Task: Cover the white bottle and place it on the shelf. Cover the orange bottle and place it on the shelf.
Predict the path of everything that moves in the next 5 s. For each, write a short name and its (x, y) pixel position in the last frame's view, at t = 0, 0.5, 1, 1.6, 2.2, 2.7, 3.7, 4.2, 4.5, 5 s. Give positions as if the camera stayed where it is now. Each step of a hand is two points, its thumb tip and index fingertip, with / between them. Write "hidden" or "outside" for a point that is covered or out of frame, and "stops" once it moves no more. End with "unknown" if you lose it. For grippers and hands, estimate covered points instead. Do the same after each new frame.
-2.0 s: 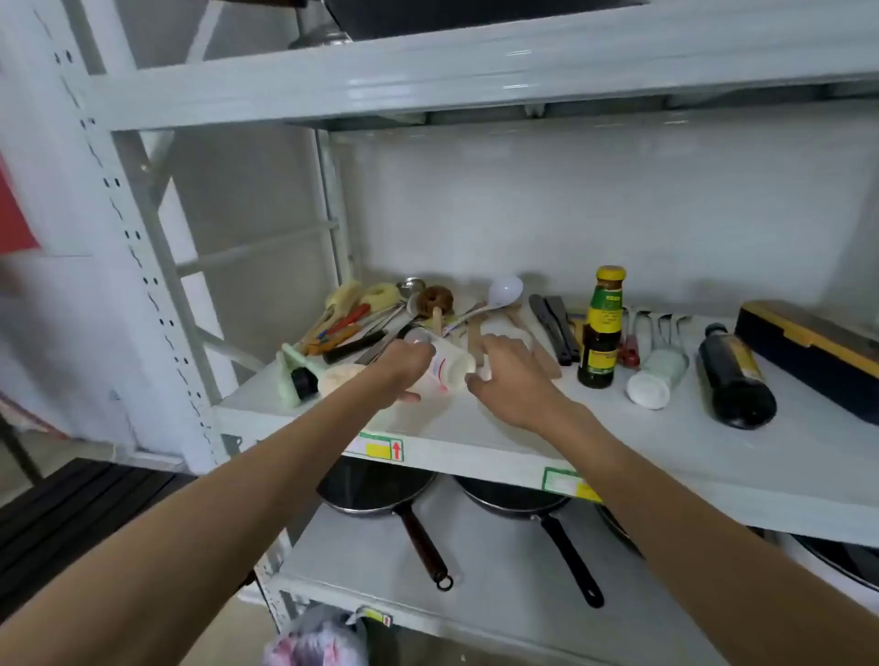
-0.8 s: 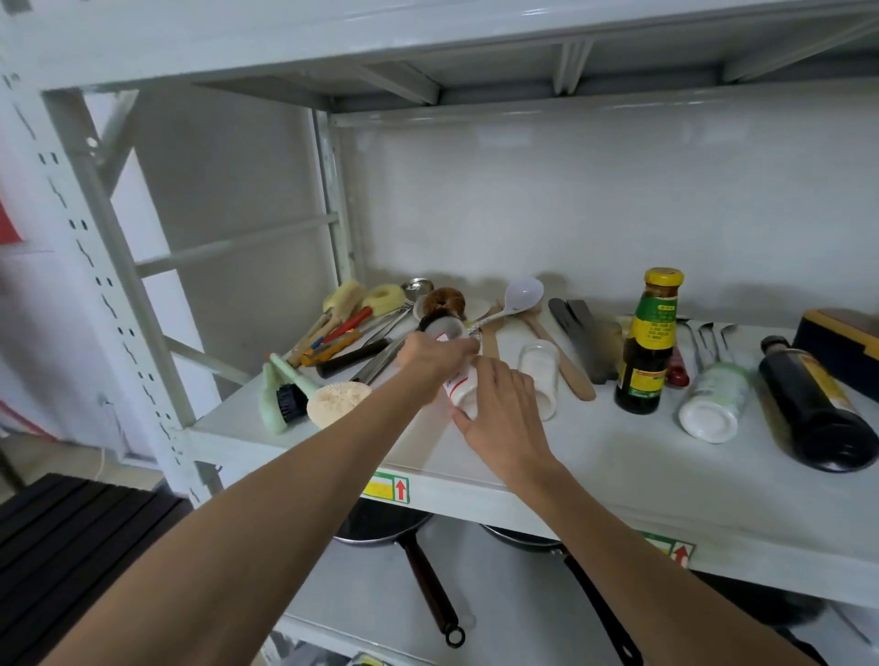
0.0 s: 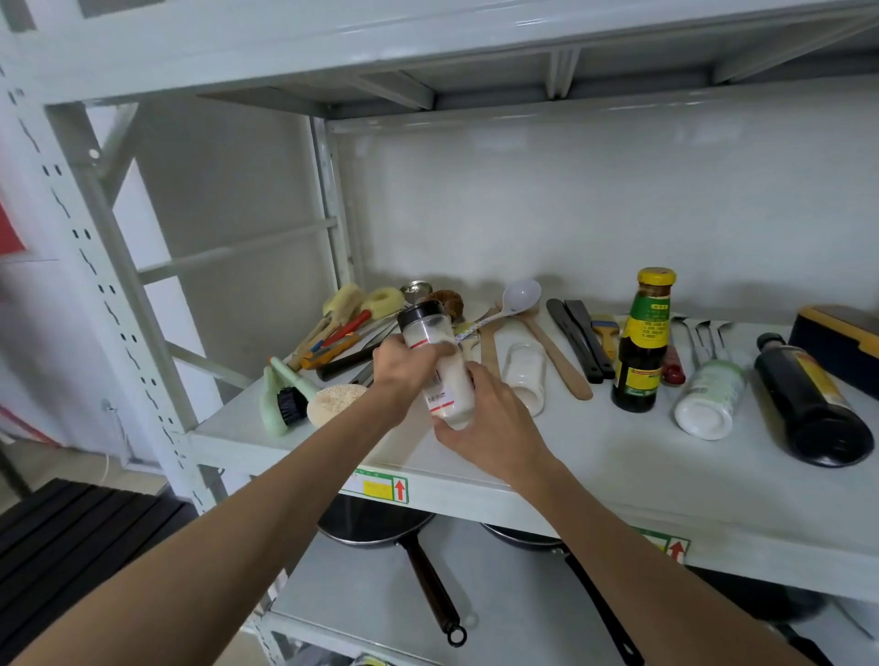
small white jar with orange label: (523, 376) (523, 376) (523, 376) (523, 376) (523, 376) (523, 376) (561, 383) (565, 365) (583, 361) (585, 366)
left hand: (456, 346)/(434, 344) (477, 320)/(450, 321) (459, 308)/(453, 296) (470, 315)/(465, 314) (494, 317)/(448, 319) (491, 312)/(448, 316) (559, 337)/(531, 338) (581, 329)/(533, 326) (599, 345)/(556, 325) (583, 358)/(553, 325)
right hand: (434, 417)/(460, 367) (430, 423)/(460, 363) (433, 422)/(462, 381) (433, 412)/(458, 382) (462, 407)/(460, 378) (482, 406)/(476, 381) (534, 379)/(558, 397) (529, 390)/(559, 380) (537, 403)/(574, 376) (548, 405)/(563, 369)

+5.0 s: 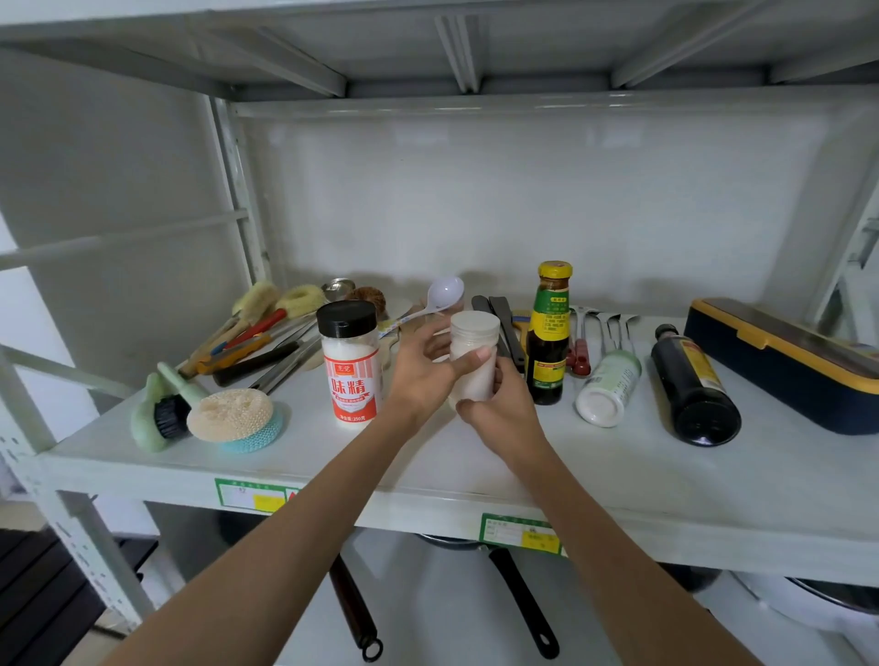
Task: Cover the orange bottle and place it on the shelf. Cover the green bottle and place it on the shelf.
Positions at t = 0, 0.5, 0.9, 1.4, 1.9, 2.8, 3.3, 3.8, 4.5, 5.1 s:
left hand: (487, 352)/(460, 319) (442, 345)/(449, 348) (436, 340)/(450, 354) (441, 336)/(461, 345) (440, 344)/(464, 349) (438, 335)/(485, 358) (438, 336)/(479, 360) (441, 338)/(479, 360) stops
right hand: (454, 401)/(473, 364) (446, 406)/(467, 366) (447, 404)/(477, 374) (452, 410)/(479, 380) (442, 417)/(477, 379) (536, 258)/(557, 242) (569, 266)/(550, 271) (551, 266)/(552, 249) (584, 269)/(561, 274) (594, 271)/(557, 256)

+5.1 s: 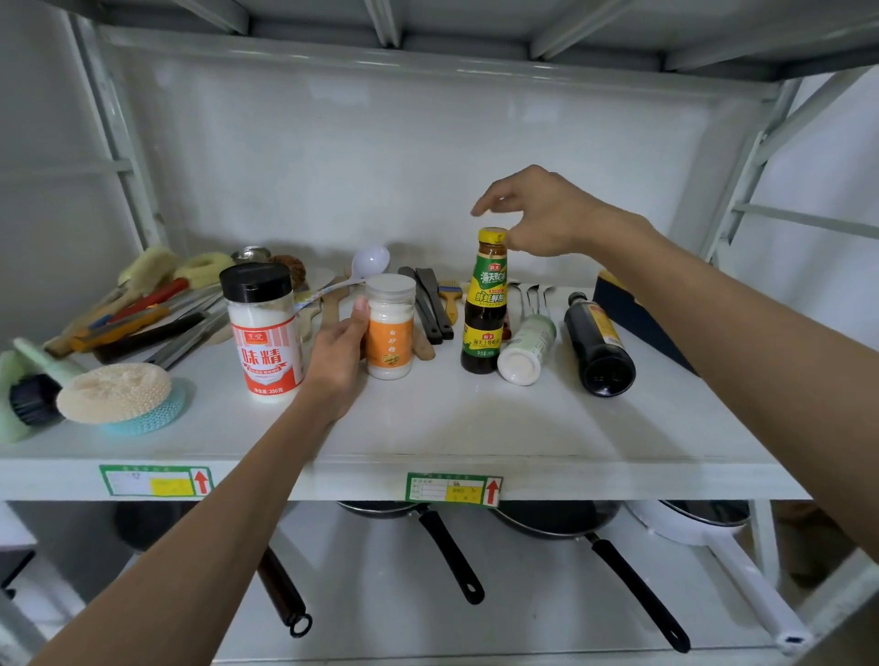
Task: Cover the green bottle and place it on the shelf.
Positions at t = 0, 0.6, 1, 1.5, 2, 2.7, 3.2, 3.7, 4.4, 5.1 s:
green and white salt shaker: (527, 349) (529, 347) (529, 348) (534, 342) (541, 342) (552, 357) stops
left hand: (369, 301)/(401, 323) (357, 308)/(369, 302) (541, 372)/(522, 345) (548, 369)/(505, 354) (559, 385)/(520, 360) (572, 403)/(528, 372) (568, 397)/(530, 365) (569, 397)/(530, 370) (569, 398)/(538, 370) (568, 400)/(529, 375)
right hand: (512, 234)/(478, 219) (535, 310)/(553, 301) (526, 313)/(544, 314) (523, 311)/(544, 322) (524, 312)/(547, 311) (534, 337)/(553, 318) (536, 319)/(556, 304) (533, 318)/(568, 298) (556, 321)/(564, 319) (563, 322)/(545, 310)

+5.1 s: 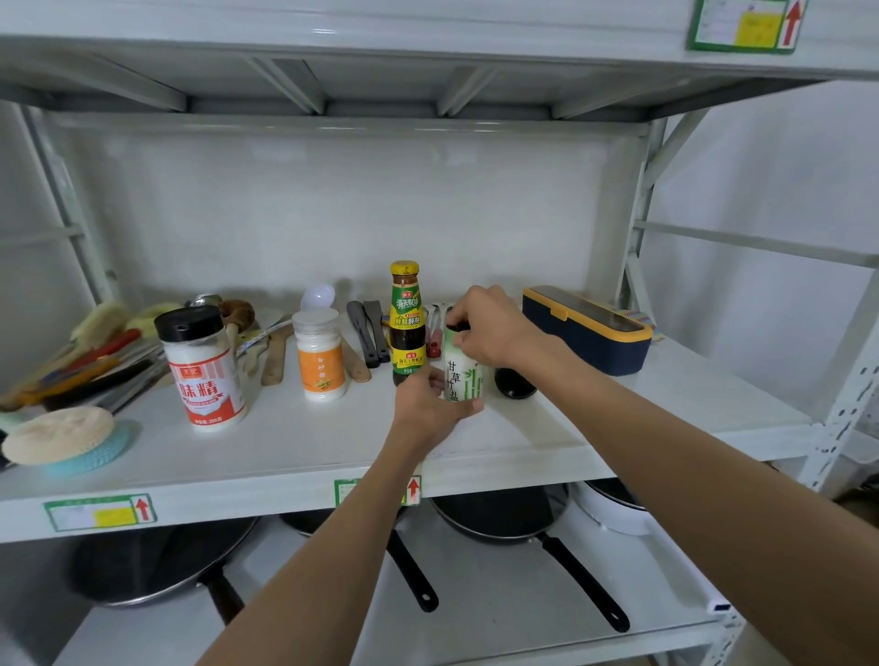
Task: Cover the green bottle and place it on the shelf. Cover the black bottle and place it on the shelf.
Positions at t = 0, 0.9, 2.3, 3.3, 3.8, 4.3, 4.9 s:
tall dark soy sauce bottle: (514, 378) (514, 378) (516, 350) (550, 315) stops
left hand: (481, 403)/(449, 384) (482, 397)/(450, 380) (553, 381)/(500, 360) (555, 390)/(529, 376) (558, 394)/(528, 378) (563, 390)/(531, 371) (563, 403)/(524, 378)
right hand: (465, 334)/(452, 325) (545, 321)/(534, 333) (492, 328)/(507, 329) (526, 303)/(555, 268) (531, 271)/(570, 272) (545, 281)/(556, 276) (521, 259)/(535, 286)

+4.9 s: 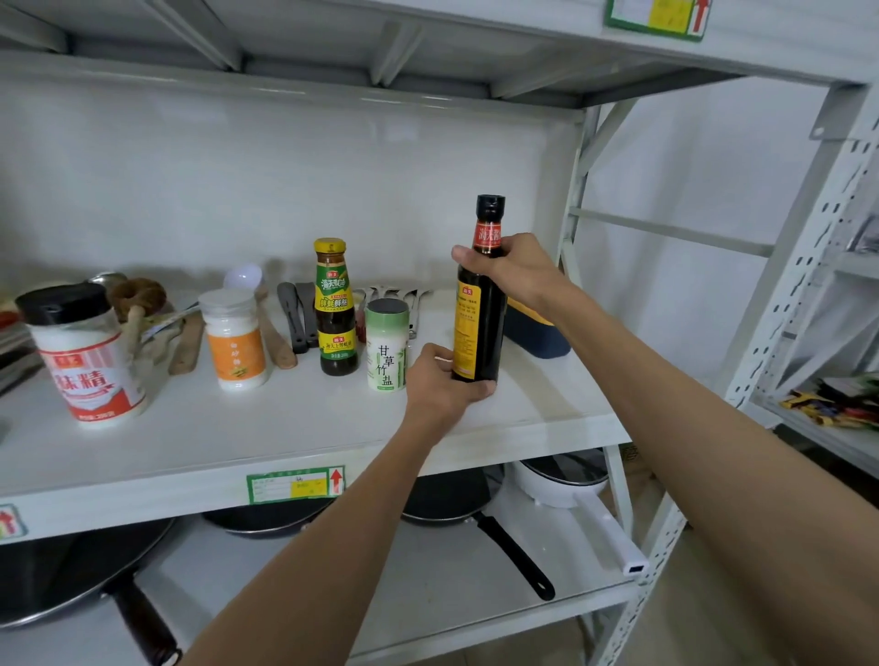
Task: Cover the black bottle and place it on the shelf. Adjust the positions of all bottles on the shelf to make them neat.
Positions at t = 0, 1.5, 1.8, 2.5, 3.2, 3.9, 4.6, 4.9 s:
green and white salt shaker: (387, 345) (387, 345) (387, 345) (390, 340) (416, 332) stops
left hand: (493, 387)/(455, 362) (489, 383)/(457, 361) (485, 383)/(448, 356) (401, 374)/(377, 367) (421, 365)/(392, 359) (418, 357)/(391, 361) (357, 384)/(354, 370) (216, 400)/(210, 381)
right hand: (448, 240)/(465, 268) (488, 253)/(488, 245) (523, 300)/(501, 317) (468, 371)/(491, 344) (473, 364)/(501, 340) (476, 367)/(503, 342) (475, 371)/(508, 345) (490, 383)/(499, 357)

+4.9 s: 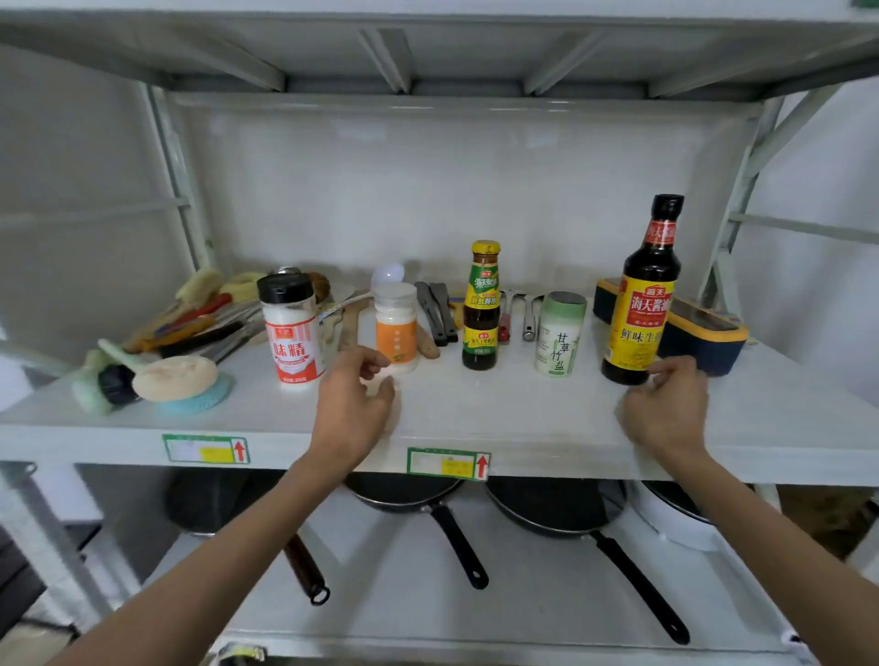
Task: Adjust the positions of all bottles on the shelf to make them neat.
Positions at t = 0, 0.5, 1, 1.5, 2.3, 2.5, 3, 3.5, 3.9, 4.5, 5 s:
small sauce bottle with yellow cap: (482, 305) (482, 305) (482, 305) (482, 305) (482, 305) (482, 305) (481, 304) (482, 305) (473, 305) (461, 306) (459, 307)
green and white salt shaker: (559, 334) (559, 334) (559, 334) (559, 334) (559, 334) (559, 334) (559, 334) (559, 334) (559, 334) (559, 334) (565, 315)
left hand: (387, 378)/(385, 360) (322, 373)/(290, 366) (324, 363)/(296, 359) (313, 366)/(291, 356) (319, 363)/(291, 350) (319, 363)/(291, 349) (319, 362)/(286, 355) (313, 362)/(289, 359) (314, 361)/(289, 359) (313, 361)/(290, 359) (310, 365)/(292, 366)
right hand: (640, 395)/(651, 369) (391, 379)/(404, 340) (385, 369)/(396, 337) (380, 365)/(391, 335) (373, 364)/(393, 341) (377, 366)/(396, 344) (462, 368)/(482, 343) (468, 361)/(493, 339) (473, 360)/(484, 346) (453, 359)/(469, 341) (543, 367)/(537, 352)

